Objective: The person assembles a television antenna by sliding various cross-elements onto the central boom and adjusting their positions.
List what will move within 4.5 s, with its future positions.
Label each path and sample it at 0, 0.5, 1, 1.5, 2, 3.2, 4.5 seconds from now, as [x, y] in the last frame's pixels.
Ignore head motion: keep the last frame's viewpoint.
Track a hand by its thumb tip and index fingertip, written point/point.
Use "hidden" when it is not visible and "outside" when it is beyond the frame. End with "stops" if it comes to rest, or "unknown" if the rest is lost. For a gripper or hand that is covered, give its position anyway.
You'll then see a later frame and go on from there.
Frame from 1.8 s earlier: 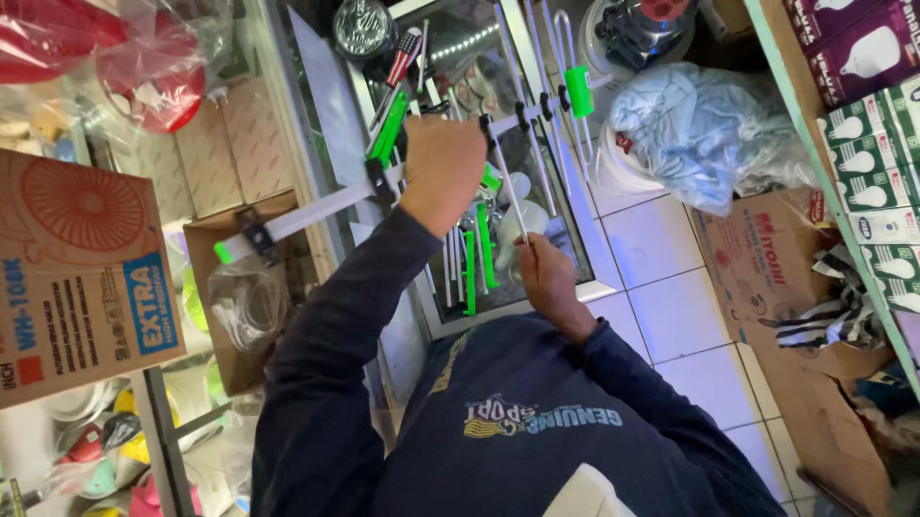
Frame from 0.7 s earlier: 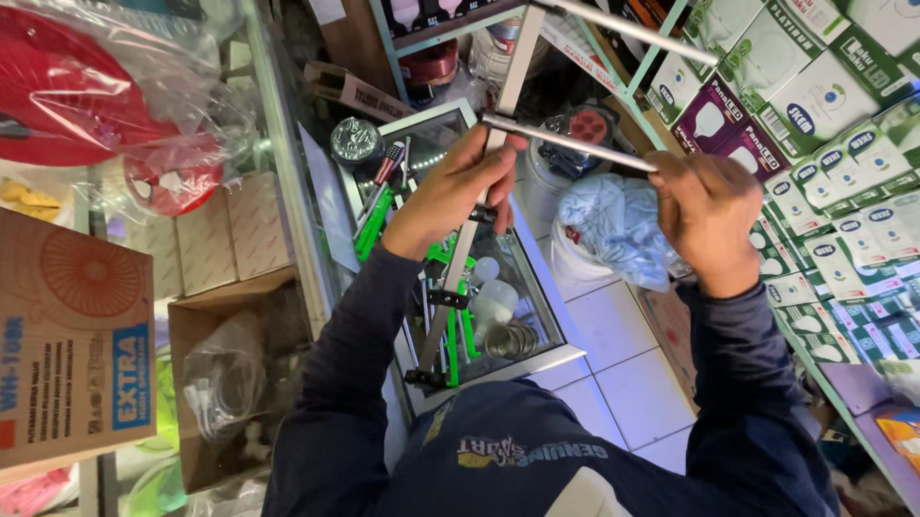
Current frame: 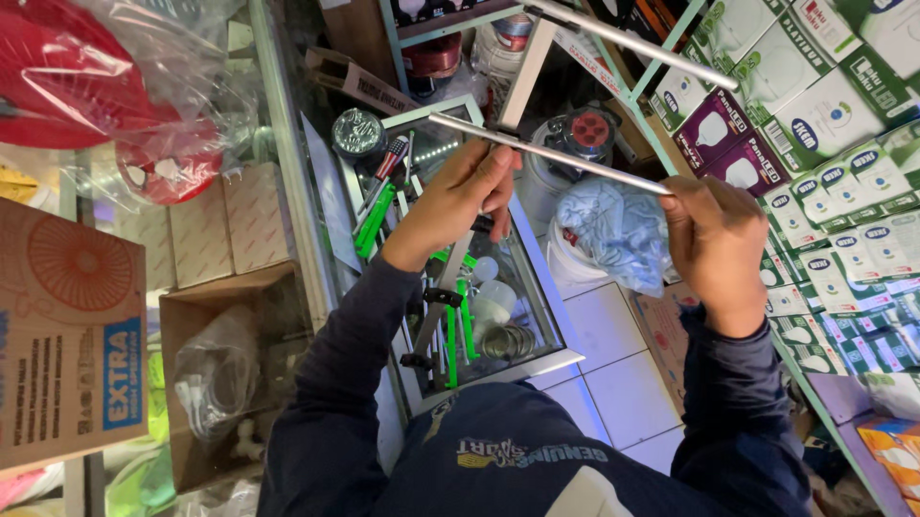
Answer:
antenna boom with black clips: [496, 158] [494, 150] [505, 140] [462, 102] [437, 108] [443, 112] [463, 113]
aluminium cross-element rod: [549, 154] [503, 132] [491, 115] [461, 84] [464, 83] [437, 94] [444, 90]
left hand: [500, 150]/[513, 171] [507, 150]/[509, 166] [517, 144]/[532, 147] [469, 89]/[495, 67] [443, 79]/[464, 107] [456, 89]/[468, 105] [485, 89]/[473, 142]
right hand: [659, 192]/[673, 187] [624, 167]/[636, 159] [622, 147]/[629, 141] [657, 96]/[653, 84] [676, 81]/[645, 62] [704, 92]/[691, 33] [639, 78]/[639, 86]

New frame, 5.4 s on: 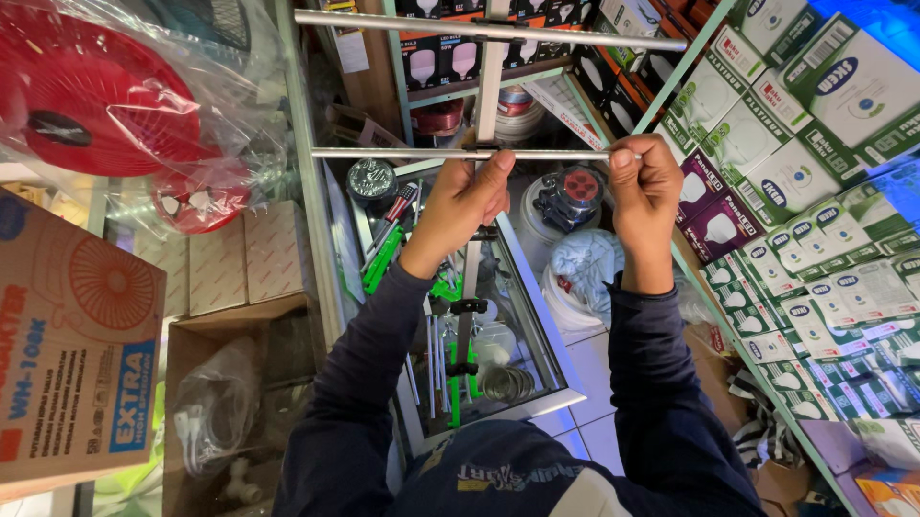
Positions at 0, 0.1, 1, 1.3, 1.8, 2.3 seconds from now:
left hand: [506, 155]/[506, 164] [509, 156]/[505, 168] [494, 153]/[500, 131] [494, 155]/[499, 138] [495, 165]/[504, 144] [488, 161]/[486, 156]
right hand: [620, 152]/[615, 156] [621, 150]/[614, 153] [623, 156]/[619, 150] [622, 164]/[618, 159] [578, 177]/[581, 161] [601, 175]/[614, 150]

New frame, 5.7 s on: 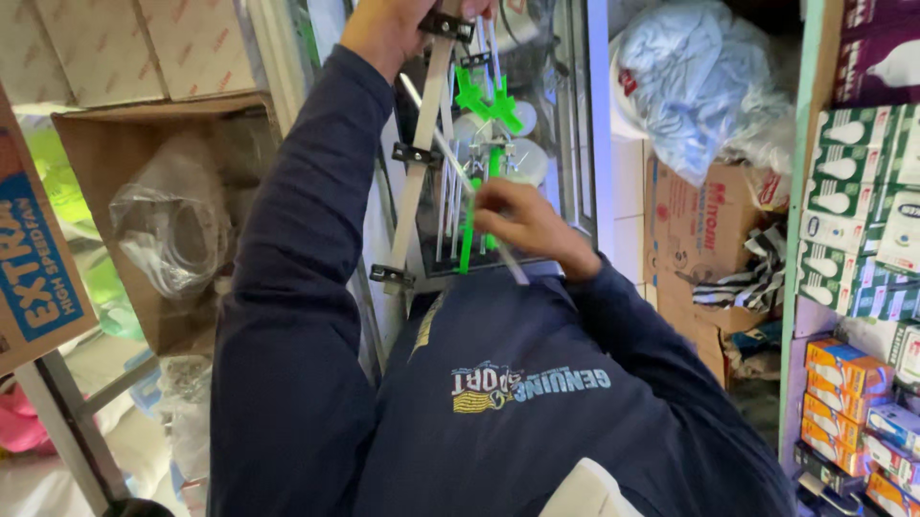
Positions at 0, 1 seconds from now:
antenna boom with black clips: [443, 43] [541, 1]
aluminium cross-element rod: [463, 178] [627, 149]
left hand: outside/[455, 4] outside
right hand: [478, 221]/[480, 213] [572, 234]/[566, 176]

